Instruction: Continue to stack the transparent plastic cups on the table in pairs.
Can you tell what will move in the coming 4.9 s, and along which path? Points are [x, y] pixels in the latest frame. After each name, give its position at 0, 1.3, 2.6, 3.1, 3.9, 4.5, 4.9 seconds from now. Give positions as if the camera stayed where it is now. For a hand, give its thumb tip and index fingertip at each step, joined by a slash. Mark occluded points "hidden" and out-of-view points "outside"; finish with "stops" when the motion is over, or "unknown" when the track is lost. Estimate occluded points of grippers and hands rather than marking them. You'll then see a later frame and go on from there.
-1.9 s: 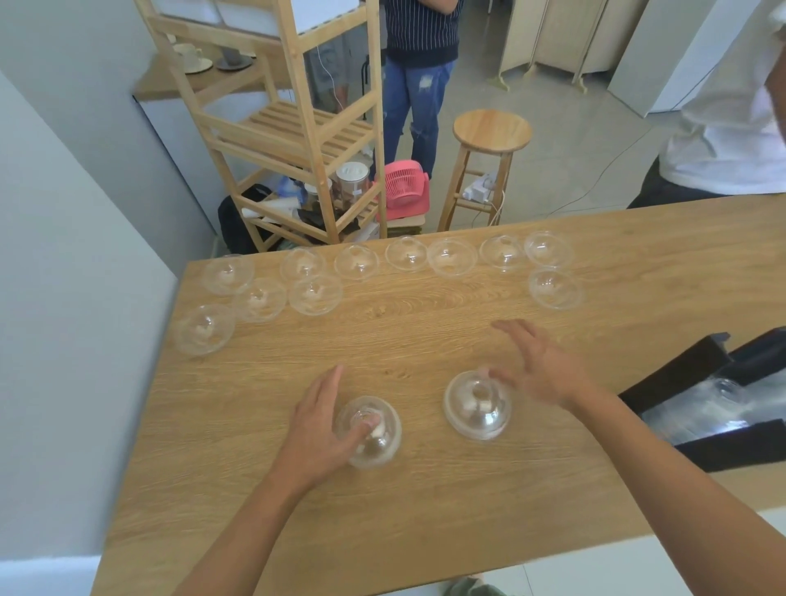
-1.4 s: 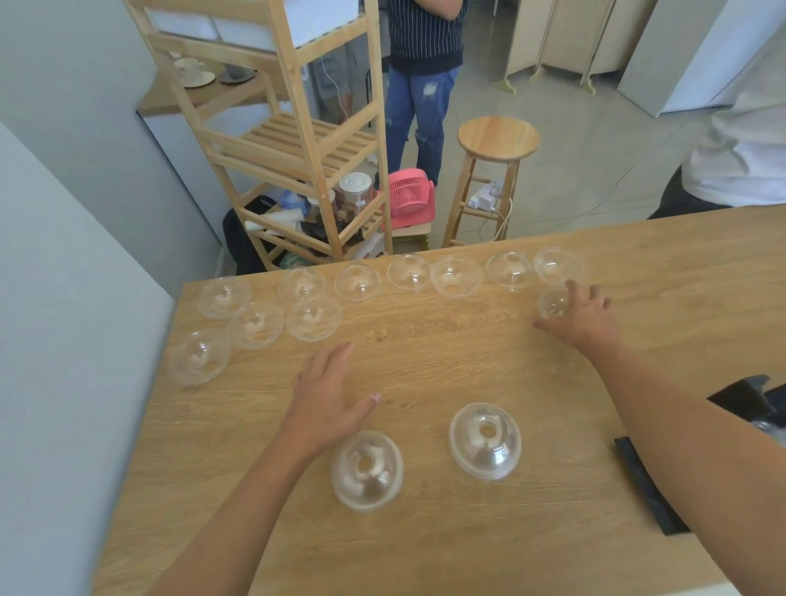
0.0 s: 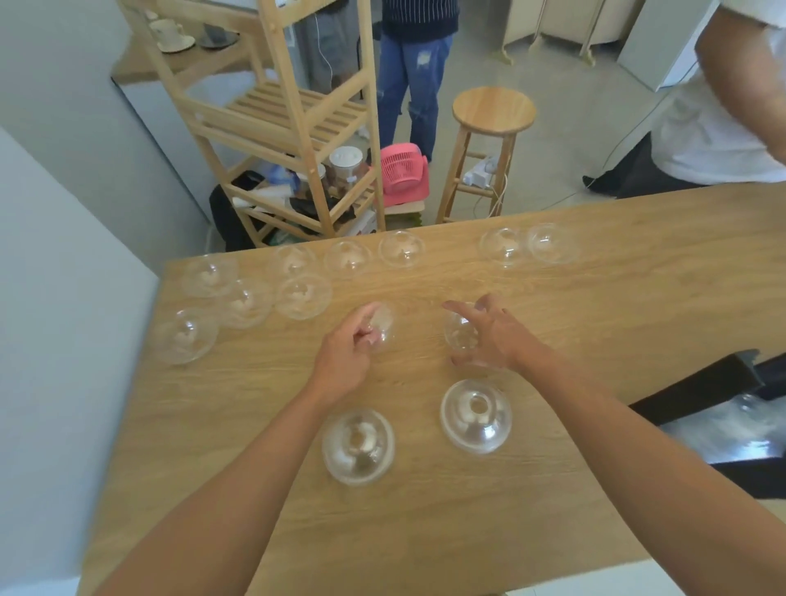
clear plastic dome lid: [464, 329] [466, 368] hidden hidden hidden hidden hidden
clear plastic dome lid: [377, 324] [340, 387] hidden hidden hidden hidden hidden
clear plastic dome lid: [243, 304] [243, 304] [243, 304] [243, 304] [273, 361] [277, 356] [292, 374]
clear plastic dome lid: [303, 296] [303, 296] [303, 296] [303, 296] [353, 331] [370, 330] [405, 328]
left hand: [372, 333]/[380, 300] [361, 421]/[324, 343] [282, 397]/[244, 339] [241, 346]/[237, 318] [292, 382]/[281, 319] [283, 384]/[288, 327] [323, 395]/[295, 335]
right hand: [449, 362]/[443, 303] [456, 400]/[463, 326] [387, 364]/[390, 306] [301, 328]/[294, 293] [342, 362]/[339, 319] [355, 365]/[341, 316] [383, 353]/[408, 304]

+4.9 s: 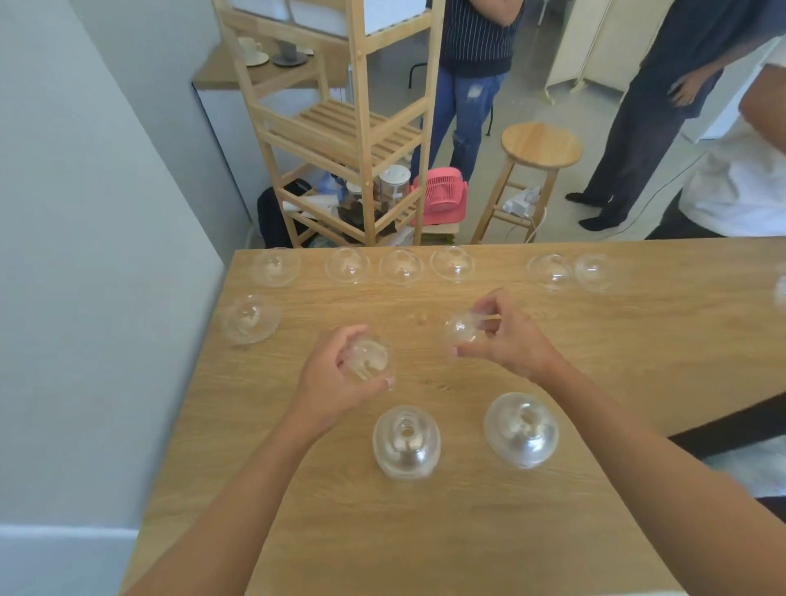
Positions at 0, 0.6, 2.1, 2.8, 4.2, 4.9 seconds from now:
clear plastic dome lid: [367, 360] [407, 435] hidden hidden hidden hidden
clear plastic dome lid: [465, 333] [539, 416] hidden hidden hidden hidden
clear plastic dome lid: [250, 318] [250, 318] [254, 315] [269, 330] [357, 371] [396, 425]
clear plastic dome lid: [402, 265] [402, 265] [402, 265] [399, 264] [515, 372] [530, 417]
left hand: [396, 382]/[372, 325] [429, 455]/[389, 397] [274, 333]/[231, 294] [284, 344]/[268, 294] [389, 386]/[353, 352] [419, 459]/[377, 401]
right hand: [451, 351]/[473, 311] [516, 440]/[550, 385] [416, 341]/[425, 298] [388, 288]/[398, 242] [509, 407]/[510, 340] [523, 459]/[525, 384]

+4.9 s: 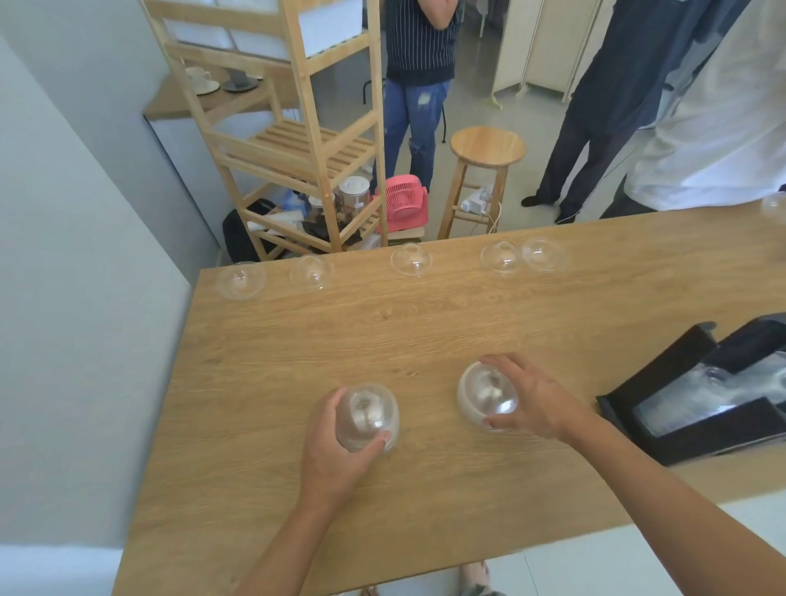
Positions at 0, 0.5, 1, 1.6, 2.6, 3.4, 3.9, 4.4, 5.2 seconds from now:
stack of clear plastic dome lids: [368, 420] [368, 420] [368, 420] [368, 420] [368, 420] [368, 420] [368, 420] [385, 411] [378, 410]
stack of clear plastic dome lids: [488, 394] [488, 394] [488, 394] [488, 394] [488, 394] [488, 394] [488, 394] [479, 391] [463, 388]
clear plastic dome lid: [501, 257] [501, 257] [501, 257] [501, 257] [469, 294] [375, 377] [381, 403] hidden hidden
clear plastic dome lid: [543, 254] [543, 254] [543, 254] [529, 253] [519, 283] [499, 349] [493, 388] hidden hidden
left hand: [388, 436]/[345, 389] [380, 415]/[332, 366] [380, 350]/[361, 309] [463, 284]/[453, 244] [477, 311]/[469, 268] [387, 407]/[372, 343] [394, 435]/[375, 369] [396, 440]/[379, 369] [343, 313]/[306, 271]
right hand: [484, 424]/[480, 357] [489, 358]/[502, 319] [518, 279]/[537, 246] [528, 273]/[529, 228] [499, 295]/[518, 261] [474, 370]/[507, 334] [484, 411]/[499, 362] [473, 420]/[480, 364] [443, 287]/[457, 250]

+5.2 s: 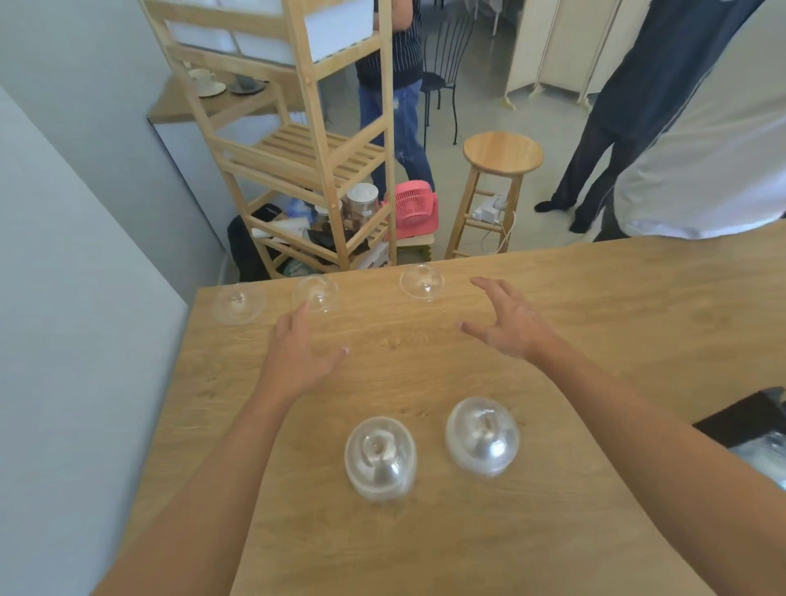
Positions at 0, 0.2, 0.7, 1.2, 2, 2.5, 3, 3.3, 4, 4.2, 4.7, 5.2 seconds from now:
clear plastic dome lid: [316, 294] [316, 294] [319, 289] [327, 314] [373, 414] [386, 448] hidden hidden hidden hidden hidden hidden
clear plastic dome lid: [421, 281] [421, 281] [422, 289] [419, 312] [458, 391] [478, 428] hidden hidden hidden hidden hidden hidden
clear plastic dome lid: [238, 304] [238, 304] [238, 304] [238, 304] [238, 304] [238, 304] [238, 304] [238, 304] [250, 309] [262, 319] [325, 375] [367, 440]
left hand: [347, 348]/[307, 300] [340, 322]/[303, 284] [344, 302]/[304, 262] [346, 326]/[321, 292] [388, 451]/[370, 378] [402, 483]/[383, 409] [416, 485]/[384, 401] [308, 381]/[271, 348] [247, 327]/[252, 327] [262, 327]/[265, 307] [349, 419]/[325, 343] [394, 467]/[354, 411]
right hand: [458, 323]/[473, 279] [431, 310]/[443, 267] [416, 310]/[418, 280] [409, 334]/[417, 288] [457, 428]/[453, 360] [476, 470]/[473, 399] [475, 471]/[458, 396] [458, 452]/[451, 370] [450, 459]/[432, 382] [445, 454]/[434, 381] [460, 463]/[440, 400] [458, 461]/[439, 398]

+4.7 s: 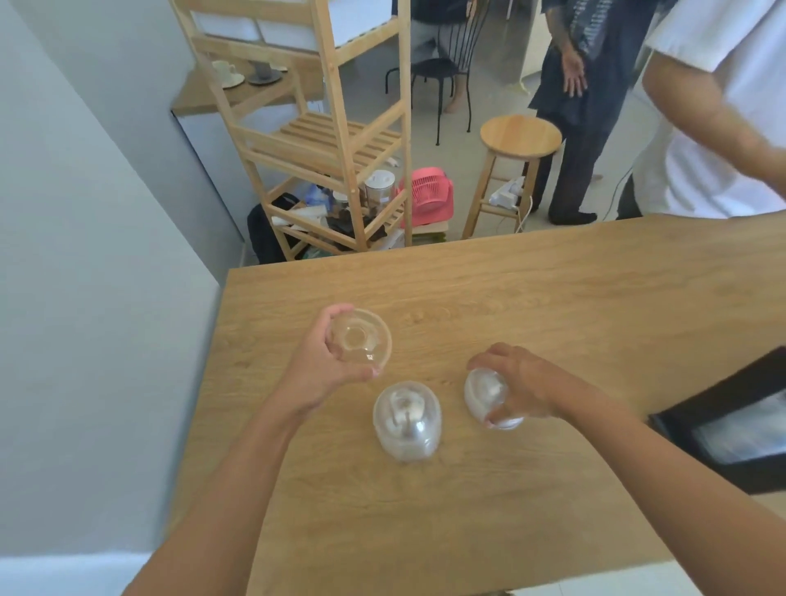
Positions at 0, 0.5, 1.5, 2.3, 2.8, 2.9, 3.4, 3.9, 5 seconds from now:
stack of clear plastic dome lids: [408, 420] [408, 420] [407, 417] [415, 420] [417, 416] [418, 415] [415, 429] [425, 449] [455, 512]
clear plastic dome lid: [359, 340] [400, 403] hidden hidden hidden hidden hidden hidden hidden
left hand: [385, 377]/[359, 309] [426, 423]/[386, 374] [422, 459]/[369, 370] [412, 470]/[391, 385] [415, 471]/[394, 384] [416, 470]/[393, 384] [422, 488]/[406, 407] [399, 429]/[404, 421] [441, 512]/[445, 536]
right hand: [486, 425]/[465, 368] [484, 423]/[465, 367] [461, 424]/[454, 331] [404, 471]/[430, 384] [405, 468]/[426, 380] [407, 470]/[428, 380] [404, 483]/[424, 385] [429, 505]/[436, 414] [468, 593]/[443, 481]

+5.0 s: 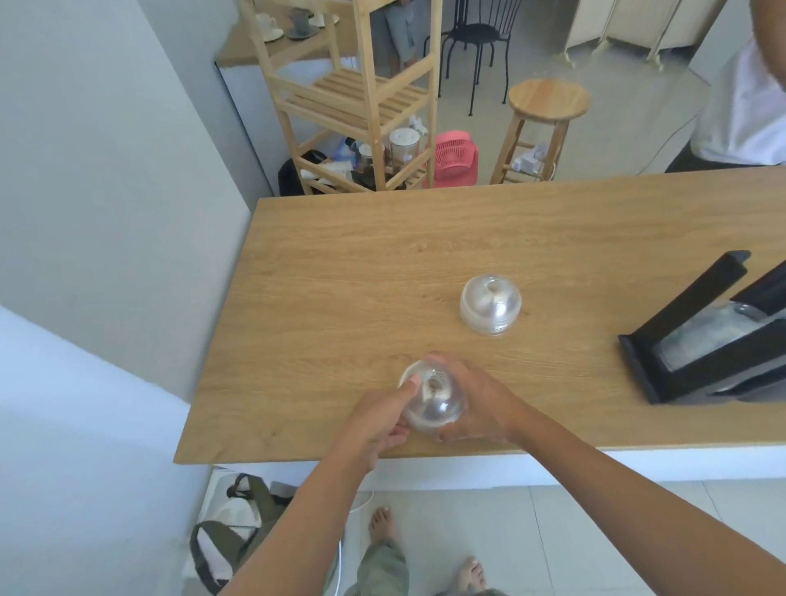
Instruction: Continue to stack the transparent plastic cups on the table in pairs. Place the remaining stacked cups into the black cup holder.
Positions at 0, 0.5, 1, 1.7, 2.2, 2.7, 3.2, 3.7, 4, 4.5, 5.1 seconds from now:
stack of clear plastic dome lids: [432, 394] [450, 393] [461, 383] [528, 261] [770, 153] outside outside outside outside outside outside
left hand: [416, 376]/[419, 400] [448, 377]/[438, 389] [476, 373]/[461, 375] [528, 238]/[510, 255] outside/[736, 144] outside outside outside outside outside outside
right hand: [432, 440]/[422, 357] [445, 437]/[446, 355] [454, 427]/[458, 343] [531, 295]/[544, 218] [754, 160]/outside outside outside outside outside outside outside

